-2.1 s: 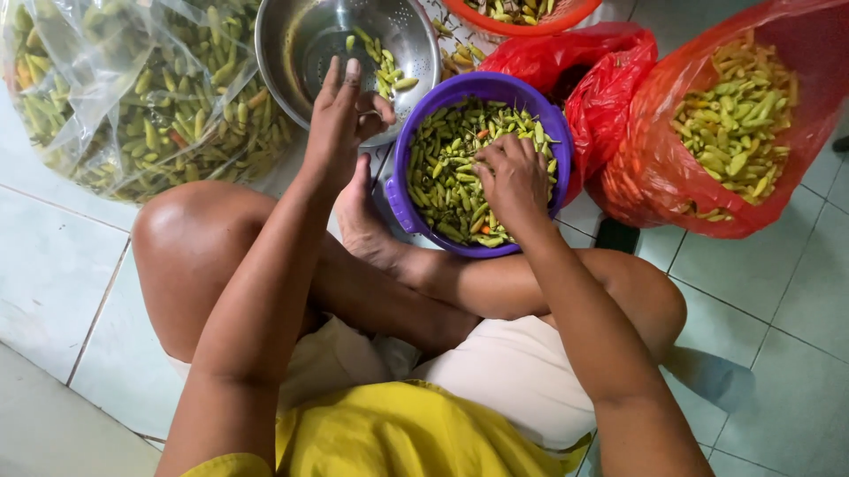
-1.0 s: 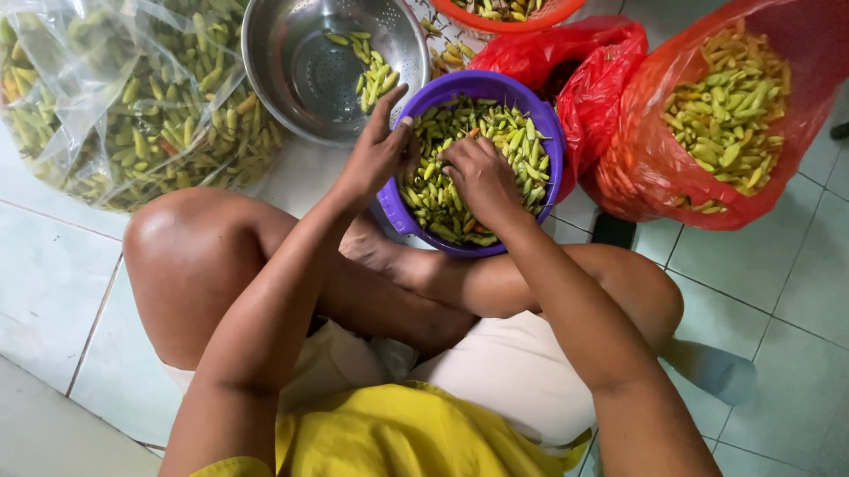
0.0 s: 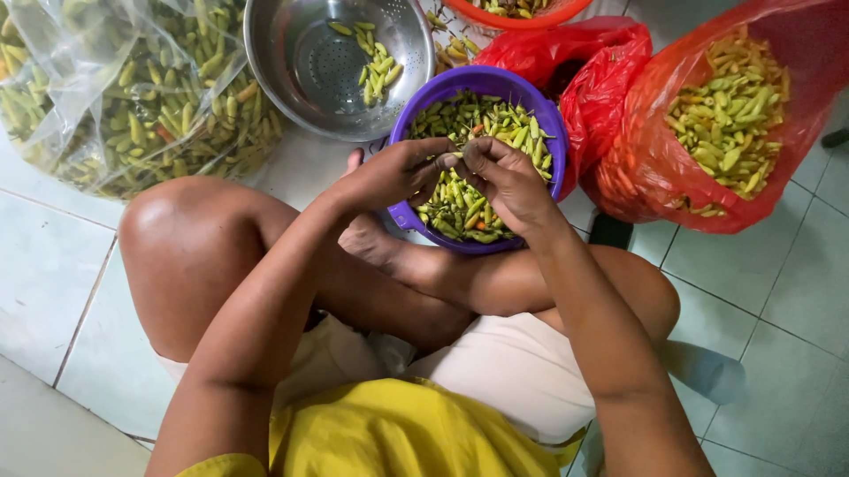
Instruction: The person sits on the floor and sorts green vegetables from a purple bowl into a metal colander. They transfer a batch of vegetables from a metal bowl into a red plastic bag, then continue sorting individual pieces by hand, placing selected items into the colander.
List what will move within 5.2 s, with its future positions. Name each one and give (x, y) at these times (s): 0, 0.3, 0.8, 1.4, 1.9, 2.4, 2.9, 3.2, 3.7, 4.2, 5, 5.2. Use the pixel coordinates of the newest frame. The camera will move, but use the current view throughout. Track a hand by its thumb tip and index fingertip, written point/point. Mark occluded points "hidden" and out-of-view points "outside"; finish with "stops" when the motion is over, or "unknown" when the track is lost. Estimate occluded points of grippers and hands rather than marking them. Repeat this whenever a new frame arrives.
small pale green chili pepper: hidden hidden hidden (450, 155) (446, 165) (442, 170) (420, 110) (405, 96) hidden hidden hidden hidden
small pale green chili pepper: hidden hidden hidden hidden hidden hidden hidden hidden (473, 147) (455, 171) (442, 161) (424, 132)
left hand: (449, 164)/(463, 156) (425, 160)/(444, 152) (372, 85)/(375, 49) (449, 161)/(447, 143) (447, 165)/(446, 153) (448, 169)/(459, 175) (415, 115)/(423, 108) (396, 101)/(405, 96) (402, 113)/(406, 71) (450, 176)/(449, 166) (430, 162)/(446, 150) (412, 141)/(428, 138)
right hand: (468, 150)/(465, 154) (483, 143)/(482, 142) (448, 156)/(446, 151) (467, 159)/(462, 149) (461, 170)/(467, 174) (473, 173)/(472, 188) (428, 177)/(428, 164) (437, 159)/(440, 150) (482, 142)/(485, 132) (471, 171)/(471, 158) (481, 161)/(475, 158) (499, 146)/(489, 135)

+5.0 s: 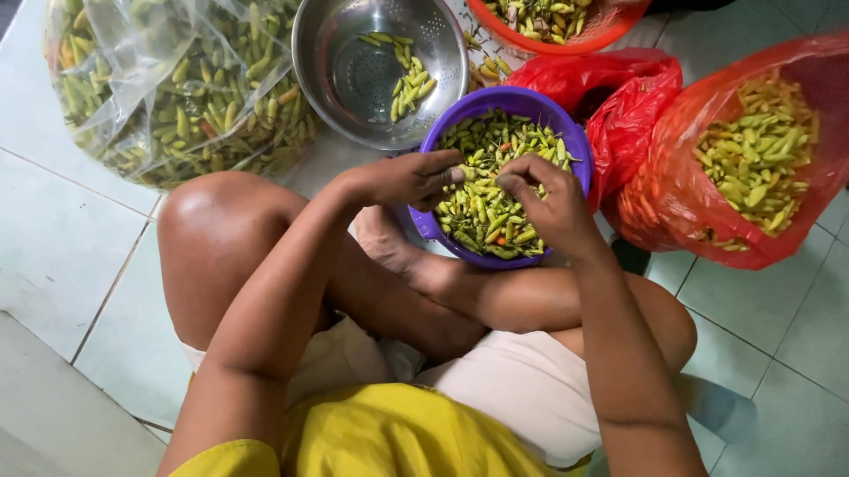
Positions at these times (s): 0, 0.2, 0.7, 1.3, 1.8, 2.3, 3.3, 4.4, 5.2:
small pale green chili pepper: (464, 174) (449, 145) (442, 136) (428, 117) hidden hidden hidden hidden hidden
small green chili pepper: hidden hidden hidden hidden hidden (532, 178) (482, 175) hidden hidden
left hand: (453, 174)/(468, 164) (436, 153)/(453, 151) (431, 145)/(440, 147) (425, 126)/(425, 125) (400, 114)/(400, 81) (411, 112)/(409, 73) (484, 181)/(487, 174) (407, 86)/(400, 104) (486, 168)/(488, 165)
right hand: (504, 177)/(498, 174) (521, 163)/(513, 152) (474, 192)/(471, 190) (511, 195)/(515, 189) (527, 189)/(518, 181) (527, 182)/(529, 169) (499, 179)/(497, 171) (520, 197)/(522, 184) (501, 171)/(502, 168)

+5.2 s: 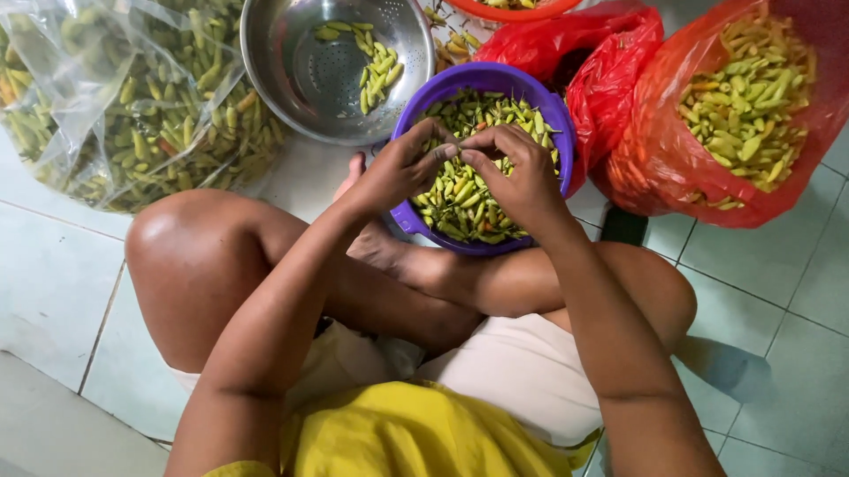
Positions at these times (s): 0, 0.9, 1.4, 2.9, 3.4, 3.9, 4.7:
small pale green chili pepper: (452, 150) (447, 159) (441, 169) hidden hidden hidden hidden
left hand: (451, 149)/(454, 145) (445, 158)/(440, 170) (444, 167)/(437, 179) (450, 155)/(449, 144) (452, 160)/(453, 152) (445, 160)/(445, 152) (376, 99)/(377, 73)
right hand: (465, 151)/(466, 147) (461, 155)/(450, 167) (456, 174)/(454, 167) (471, 154)/(474, 146) (472, 147)/(467, 146) (482, 147)/(474, 148) (477, 205)/(477, 194)

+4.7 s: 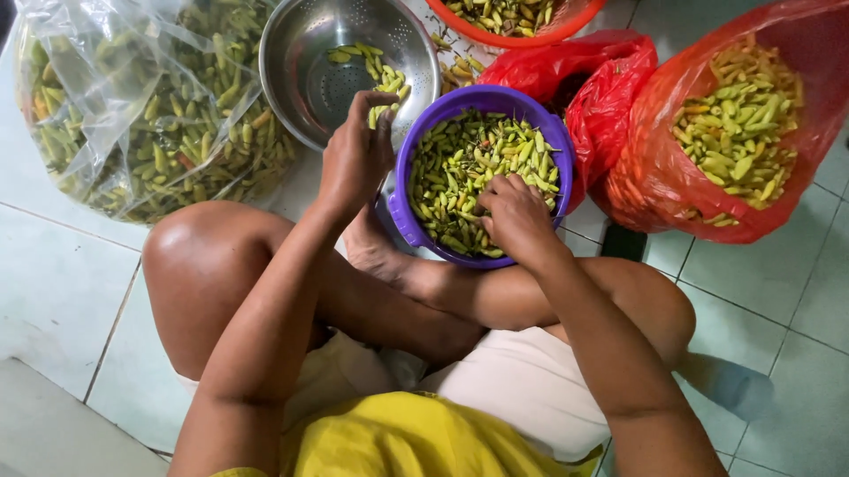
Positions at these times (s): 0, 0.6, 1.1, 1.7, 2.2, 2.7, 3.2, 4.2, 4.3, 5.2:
small pale green chili pepper: hidden (472, 173) (465, 173) (420, 127) hidden hidden hidden hidden hidden hidden
green chili pepper: hidden hidden hidden hidden hidden hidden hidden hidden (494, 159) (462, 168)
left hand: (387, 119)/(388, 96) (463, 180)/(461, 162) (461, 175)/(457, 165) (415, 134)/(409, 120) (393, 122)/(381, 93) (460, 177)/(459, 159) (464, 174)/(461, 164) (398, 112)/(392, 102) (389, 113)/(378, 87) (458, 180)/(449, 171)
right hand: (483, 221)/(483, 210) (487, 176)/(482, 170) (480, 172)/(478, 173) (452, 216)/(453, 200) (490, 197)/(484, 179) (480, 166)/(482, 162) (482, 159)/(478, 163) (479, 178)/(484, 171) (490, 167)/(498, 160) (474, 177)/(472, 167)

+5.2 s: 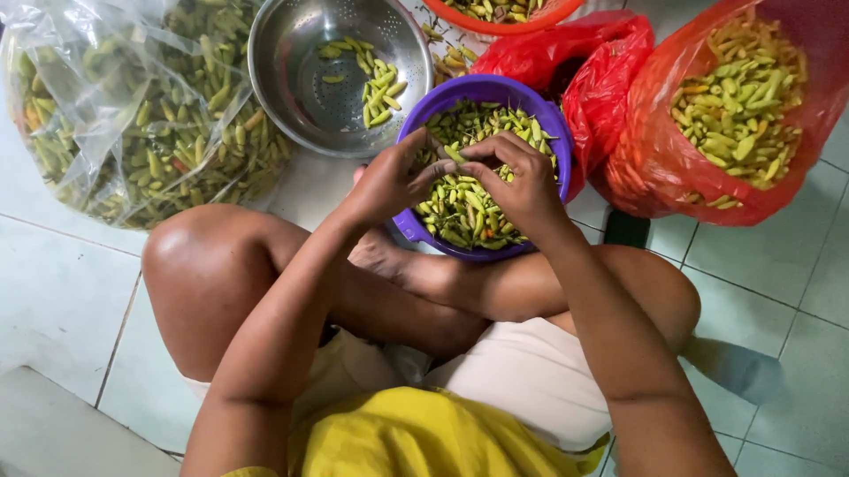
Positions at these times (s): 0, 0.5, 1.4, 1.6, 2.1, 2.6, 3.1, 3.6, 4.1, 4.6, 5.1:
slender green chili pepper: hidden hidden hidden hidden hidden hidden hidden (435, 164) (434, 169) (390, 129) hidden
left hand: (451, 167)/(442, 157) (430, 172)/(442, 160) (366, 121)/(357, 81) (375, 126)/(368, 78) (380, 131)/(377, 87) (387, 135)/(388, 104) (391, 146)/(399, 116) (431, 179)/(438, 161) (424, 175)/(435, 164) (388, 145)/(394, 126) (398, 147)/(406, 110)
right hand: (466, 163)/(464, 152) (472, 167)/(475, 151) (478, 169)/(484, 156) (486, 163)/(485, 153) (492, 151)/(490, 143) (483, 161)/(480, 143) (479, 166)/(480, 152) (455, 169)/(457, 162) (458, 170)/(456, 168) (525, 148)/(534, 127) (487, 147)/(485, 132)

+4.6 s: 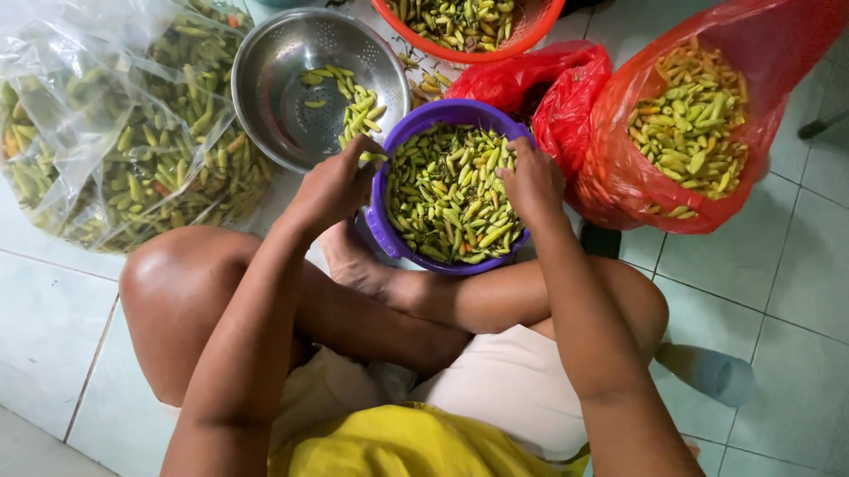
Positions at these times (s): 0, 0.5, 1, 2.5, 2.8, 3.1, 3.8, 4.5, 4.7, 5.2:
small green chili pepper: hidden (464, 168) (427, 189) hidden hidden hidden hidden hidden hidden hidden
left hand: (372, 171)/(378, 153) (382, 173)/(389, 139) (412, 200)/(418, 185) (417, 185)/(421, 165) (432, 184)/(431, 172) (413, 190)/(421, 174) (409, 186)/(414, 145) (421, 197)/(422, 186) stops
right hand: (503, 171)/(510, 152) (466, 172)/(464, 157) (439, 189)/(439, 176) (444, 167)/(447, 168) (445, 162)/(447, 167) (450, 168)/(447, 173) (453, 177)/(455, 165) (447, 174)/(446, 178) stops

